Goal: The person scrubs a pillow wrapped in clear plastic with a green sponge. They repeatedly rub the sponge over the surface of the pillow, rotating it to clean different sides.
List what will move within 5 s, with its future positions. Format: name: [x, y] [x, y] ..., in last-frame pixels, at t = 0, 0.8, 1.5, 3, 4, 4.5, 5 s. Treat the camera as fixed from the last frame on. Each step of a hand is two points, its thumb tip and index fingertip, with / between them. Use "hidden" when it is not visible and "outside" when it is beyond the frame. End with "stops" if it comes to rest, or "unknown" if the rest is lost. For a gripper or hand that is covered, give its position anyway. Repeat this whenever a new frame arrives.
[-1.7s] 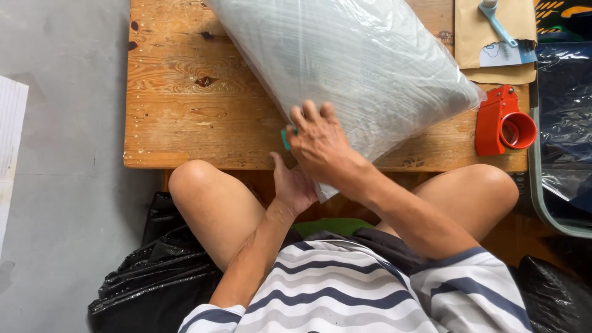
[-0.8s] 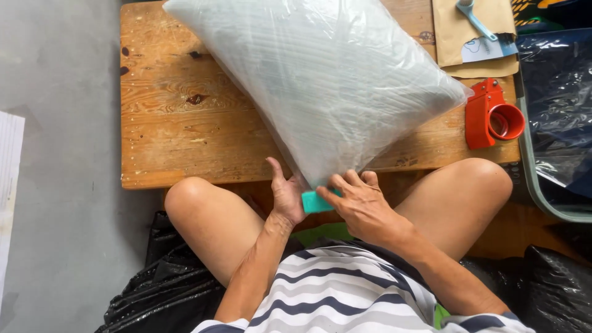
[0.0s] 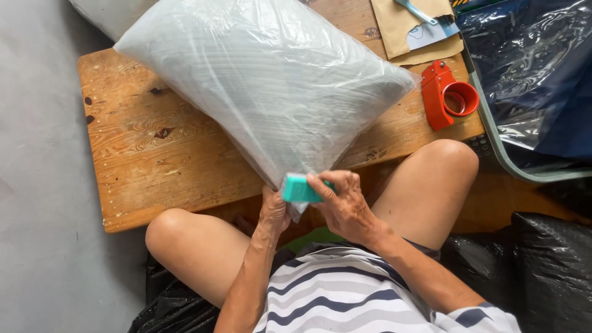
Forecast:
white pillow in clear plastic wrap: [268, 79] [266, 75] [263, 81] [243, 79] [263, 93] [254, 89] [251, 88]
green scrubbing sponge: [303, 189] [314, 187] [273, 206] [247, 166] [360, 88] [288, 134] [293, 167]
left hand: [294, 178]/[294, 171] [288, 171]/[286, 166] [273, 183]/[280, 181] [205, 200]/[253, 165] [248, 172]/[233, 164] [262, 146]/[207, 107] [252, 152]/[197, 107]
right hand: [311, 203]/[306, 179] [317, 194]/[315, 173] [288, 215]/[269, 195] [266, 171]/[252, 167] [368, 102]/[364, 82] [302, 150]/[286, 133] [307, 180]/[292, 163]

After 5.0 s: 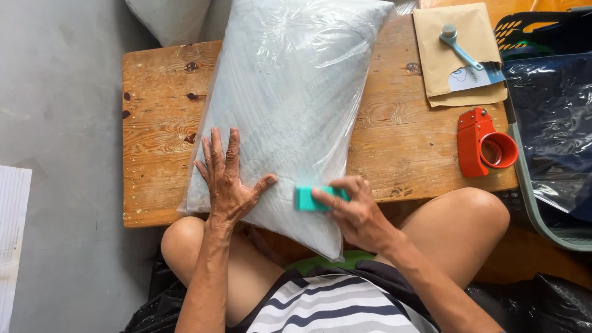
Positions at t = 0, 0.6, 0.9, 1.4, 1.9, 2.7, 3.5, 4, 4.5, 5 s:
white pillow in clear plastic wrap: [289, 116] [280, 125] [278, 118] [286, 124] [272, 131] [278, 126] [275, 128] [266, 130] [267, 121] [267, 123]
green scrubbing sponge: [317, 198] [301, 47] [287, 235] [398, 29] [327, 244] [339, 82] [314, 72] [309, 14] [247, 199] [232, 90]
left hand: [279, 177]/[234, 128] [278, 187]/[234, 135] [239, 185]/[230, 134] [273, 179]/[228, 133] [279, 174]/[227, 130] [282, 184]/[230, 137] [309, 200]/[241, 162] [323, 220]/[238, 182] [316, 226]/[257, 198] [320, 222]/[291, 178]
right hand: [329, 212]/[317, 194] [308, 65]/[300, 38] [302, 239]/[279, 235] [397, 51]/[403, 22] [335, 250]/[322, 230] [353, 100]/[343, 68] [329, 88]/[319, 61] [322, 35]/[315, 2] [268, 210]/[248, 201] [255, 109]/[231, 91]

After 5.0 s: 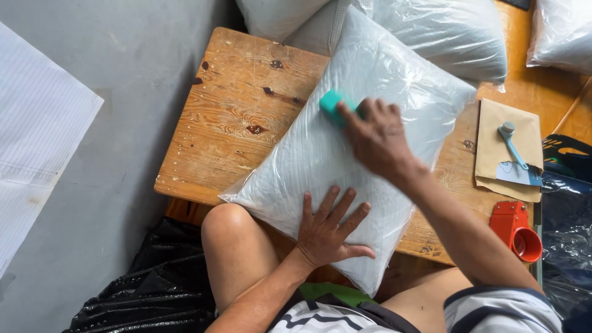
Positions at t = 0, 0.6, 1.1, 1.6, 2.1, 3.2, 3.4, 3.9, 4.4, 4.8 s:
white pillow in clear plastic wrap: [361, 148] [354, 146] [354, 145] [354, 152] [363, 155] [352, 150] [348, 145] [346, 132] [342, 139] [334, 132]
green scrubbing sponge: [338, 106] [313, 103] [329, 58] [336, 58] [346, 156] [344, 244] [329, 273] [420, 213] [423, 197] [436, 153]
left hand: [375, 256]/[372, 206] [374, 255]/[368, 204] [375, 259]/[366, 204] [374, 255]/[369, 206] [373, 253]/[339, 204] [302, 150]/[287, 111] [271, 113]/[282, 87] [322, 133]/[321, 73] [395, 202]/[389, 127] [389, 212]/[380, 140]
right hand: [349, 130]/[337, 107] [328, 119]/[317, 108] [344, 61]/[344, 62] [355, 76]/[347, 49] [368, 170]/[351, 145] [346, 263]/[348, 237] [338, 287]/[342, 259] [417, 229]/[429, 211] [415, 214]/[449, 203] [424, 163]/[445, 145]

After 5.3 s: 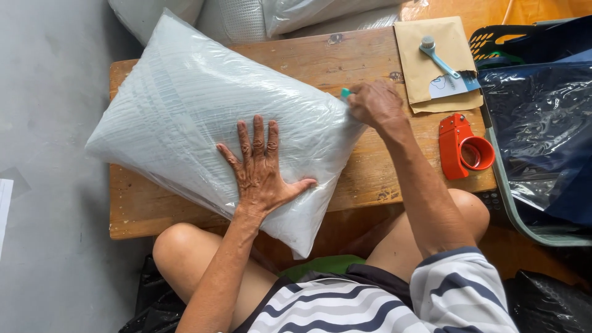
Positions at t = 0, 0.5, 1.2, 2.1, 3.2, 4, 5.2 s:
green scrubbing sponge: [346, 93] [348, 122] [361, 134] [319, 199] [305, 185] [270, 222] [312, 110]
left hand: [319, 183]/[272, 122] [318, 184]/[273, 121] [319, 184]/[274, 120] [305, 140]/[273, 101] [292, 97]/[276, 64] [294, 97]/[280, 67] [289, 95]/[276, 67]
right hand: [349, 95]/[349, 98] [358, 140]/[365, 115] [368, 148]/[369, 123] [331, 210]/[323, 189] [325, 197]/[305, 172] [296, 217]/[268, 210] [331, 124]/[316, 100]

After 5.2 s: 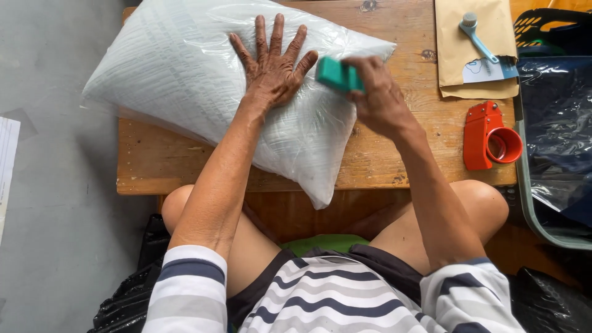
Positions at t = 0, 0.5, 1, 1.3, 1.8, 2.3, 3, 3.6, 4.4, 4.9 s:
white pillow in clear plastic wrap: [242, 81] [243, 77] [243, 76] [243, 78] [241, 81] [253, 83] [288, 114] [260, 79] [260, 72] [272, 69]
green scrubbing sponge: [339, 75] [357, 143] [337, 157] [336, 181] [297, 203] [352, 198] [531, 112] [504, 27] outside [478, 20]
left hand: [316, 55]/[303, 23] [331, 77]/[304, 24] [332, 76]/[304, 24] [333, 75]/[304, 25] [335, 77]/[305, 25] [130, 31]/[85, 19] [167, 131]/[94, 69] [235, 110]/[174, 14] [227, 106]/[137, 11] [113, 95]/[114, 72]
right hand: [356, 92]/[345, 64] [370, 161]/[359, 132] [351, 170]/[338, 145] [342, 195]/[340, 170] [309, 216]/[308, 196] [353, 208]/[352, 173] [519, 125]/[534, 101] [491, 40]/[513, 22] outside [445, 38]/[431, 41]

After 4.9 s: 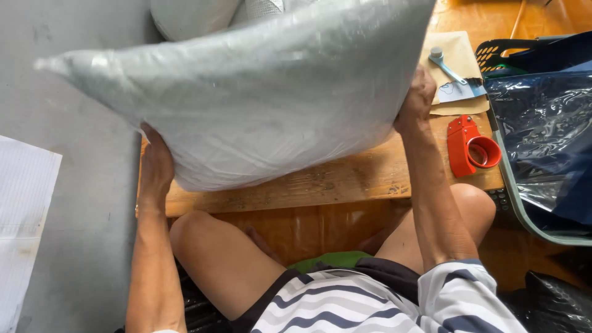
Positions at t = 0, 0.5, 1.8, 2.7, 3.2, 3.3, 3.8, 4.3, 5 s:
white pillow in clear plastic wrap: [273, 97] [278, 129] [286, 118] [295, 116] stops
green scrubbing sponge: [435, 49] [398, 68] [292, 131] [304, 152] [397, 115] [410, 110] [366, 125] [367, 136] [310, 180]
left hand: [150, 119]/[147, 107] [209, 143]/[160, 149] [295, 150]/[261, 91] [307, 172]/[282, 103] [311, 180]/[280, 108] [310, 179]/[279, 107] [308, 175]/[277, 104] [307, 181]/[279, 104] [303, 181]/[276, 104]
right hand: [414, 65]/[403, 69] [397, 79]/[397, 72] [296, 149]/[287, 125] [298, 171]/[297, 148] [403, 121]/[399, 119] [412, 119]/[417, 108] [362, 142]/[364, 116] [365, 152]/[389, 122] [307, 191]/[322, 175]

